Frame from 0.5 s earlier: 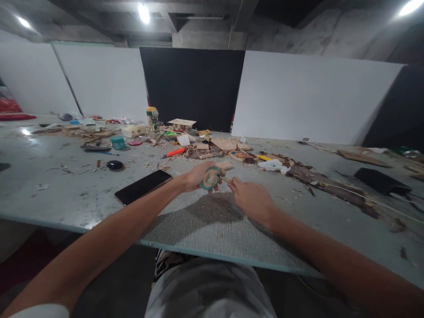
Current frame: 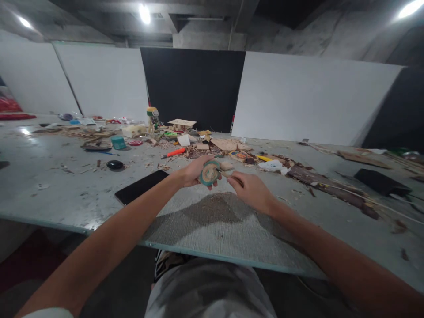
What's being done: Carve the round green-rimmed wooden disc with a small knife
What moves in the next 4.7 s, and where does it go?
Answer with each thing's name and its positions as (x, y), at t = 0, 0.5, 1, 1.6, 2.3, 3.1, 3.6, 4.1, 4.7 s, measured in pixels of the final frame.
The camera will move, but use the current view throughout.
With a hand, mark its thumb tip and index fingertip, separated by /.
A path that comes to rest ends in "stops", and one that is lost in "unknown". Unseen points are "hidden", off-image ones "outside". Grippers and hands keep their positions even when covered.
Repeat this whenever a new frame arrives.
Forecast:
round green-rimmed wooden disc: (209, 173) (209, 180) (209, 185) (208, 186) (210, 187) (209, 187) (208, 188) (208, 188) (209, 183)
small wooden-handled carving knife: (228, 176) (227, 182) (227, 185) (227, 187) (226, 189) (228, 187) (226, 187) (228, 187) (231, 179)
left hand: (215, 158)/(224, 172) (217, 166)/(222, 180) (219, 173)/(220, 188) (221, 181)/(220, 192) (221, 181)/(222, 191) (221, 178)/(221, 190) (221, 184)/(219, 193) (221, 181)/(220, 191) (220, 172)/(223, 189)
right hand: (228, 180)/(232, 189) (231, 184)/(235, 194) (231, 189)/(235, 194) (229, 189)/(234, 198) (227, 185)/(232, 201) (230, 189)/(233, 193) (227, 188)/(230, 194) (225, 187)/(230, 195) (229, 182)/(234, 189)

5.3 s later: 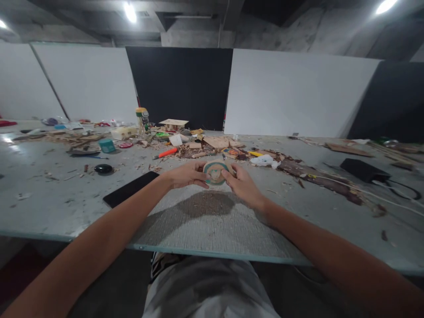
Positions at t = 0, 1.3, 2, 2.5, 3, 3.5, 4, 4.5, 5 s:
round green-rimmed wooden disc: (215, 173) (211, 176) (208, 177) (201, 173) (202, 173) (202, 180) (204, 180) (205, 177) (201, 169)
small wooden-handled carving knife: (226, 161) (227, 168) (233, 157) (226, 174) (224, 176) (223, 182) (223, 182) (220, 183) (221, 174)
left hand: (213, 178)/(220, 171) (218, 183)/(218, 173) (216, 180)/(222, 169) (207, 159)/(215, 168) (207, 160)/(214, 169) (210, 167)/(215, 180) (210, 173)/(211, 183) (210, 170)/(211, 181) (204, 157)/(212, 164)
right hand: (222, 170)/(222, 171) (221, 170)/(227, 183) (231, 163)/(226, 170) (226, 177)/(227, 183) (225, 178)/(227, 188) (223, 184)/(226, 192) (223, 184)/(226, 193) (221, 185)/(223, 193) (223, 177)/(225, 185)

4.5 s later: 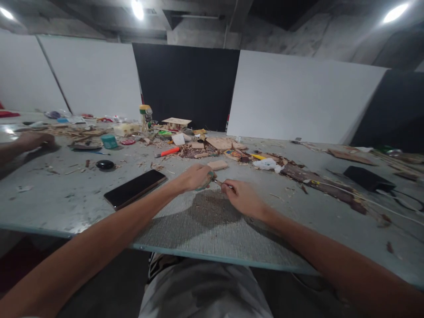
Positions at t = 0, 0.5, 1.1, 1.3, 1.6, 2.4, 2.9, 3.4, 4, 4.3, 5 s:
round green-rimmed wooden disc: (208, 178) (204, 170) (203, 165) (205, 164) (209, 170) (210, 179) (209, 178) (210, 178) (210, 178) (208, 181) (209, 172)
small wooden-handled carving knife: (223, 185) (225, 175) (223, 179) (226, 175) (225, 172) (225, 176) (227, 178) (228, 178) (226, 177) (227, 181) (225, 179)
left hand: (213, 171)/(214, 183) (208, 158)/(216, 166) (201, 149)/(216, 160) (201, 145)/(220, 160) (208, 157)/(222, 159) (212, 164)/(222, 170) (211, 162)/(223, 170) (211, 160)/(225, 170) (212, 161)/(225, 174) (214, 164)/(225, 179) (211, 158)/(225, 167)
right hand: (224, 187)/(225, 195) (226, 179)/(227, 187) (224, 182)/(222, 189) (225, 178)/(223, 187) (224, 175)/(219, 181) (226, 177)/(218, 178) (229, 181)/(222, 178) (230, 182)/(221, 175) (228, 183)/(224, 181) (227, 185)/(222, 185) (228, 178)/(231, 193)

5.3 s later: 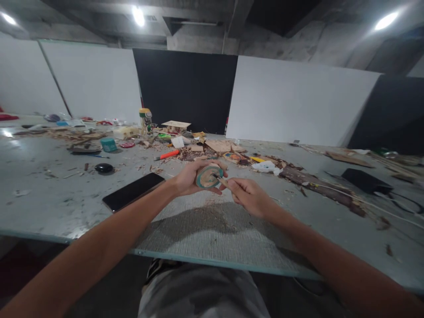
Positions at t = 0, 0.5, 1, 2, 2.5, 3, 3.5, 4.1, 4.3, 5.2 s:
round green-rimmed wooden disc: (209, 177) (208, 176) (207, 175) (202, 168) (207, 178) (209, 181) (205, 186) stops
small wooden-handled carving knife: (224, 181) (222, 182) (221, 183) (240, 165) (228, 179) (226, 181) (222, 186) (221, 186) stops
left hand: (211, 162)/(225, 169) (214, 165)/(225, 174) (210, 165)/(218, 168) (200, 157)/(214, 157) (209, 163)/(225, 164) (211, 164)/(223, 177) (212, 173)/(219, 187) stops
right hand: (227, 181)/(235, 197) (225, 181)/(222, 196) (221, 181)/(214, 190) (237, 168)/(233, 177) (224, 182)/(225, 189) (222, 184)/(223, 191) (219, 188)/(218, 192) (218, 188)/(218, 190) (216, 187)/(217, 196) (216, 187)/(216, 191)

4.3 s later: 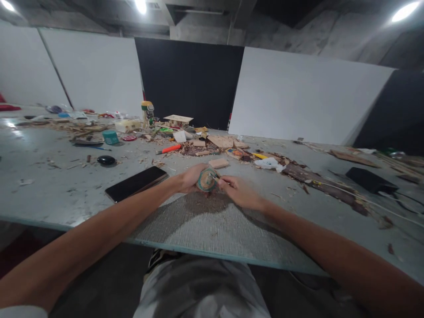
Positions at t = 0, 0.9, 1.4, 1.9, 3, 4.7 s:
left hand: (213, 168)/(219, 182) (213, 169)/(218, 182) (214, 169)/(219, 182) (213, 170)/(224, 179) (212, 164)/(224, 175) (218, 171)/(223, 181)

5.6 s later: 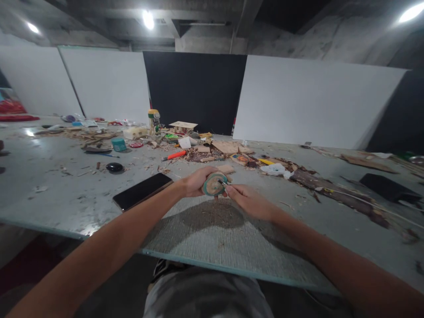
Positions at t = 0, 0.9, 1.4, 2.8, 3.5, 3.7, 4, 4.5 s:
left hand: (220, 171)/(230, 183) (225, 175)/(231, 184) (226, 179)/(231, 188) (218, 169)/(229, 179) stops

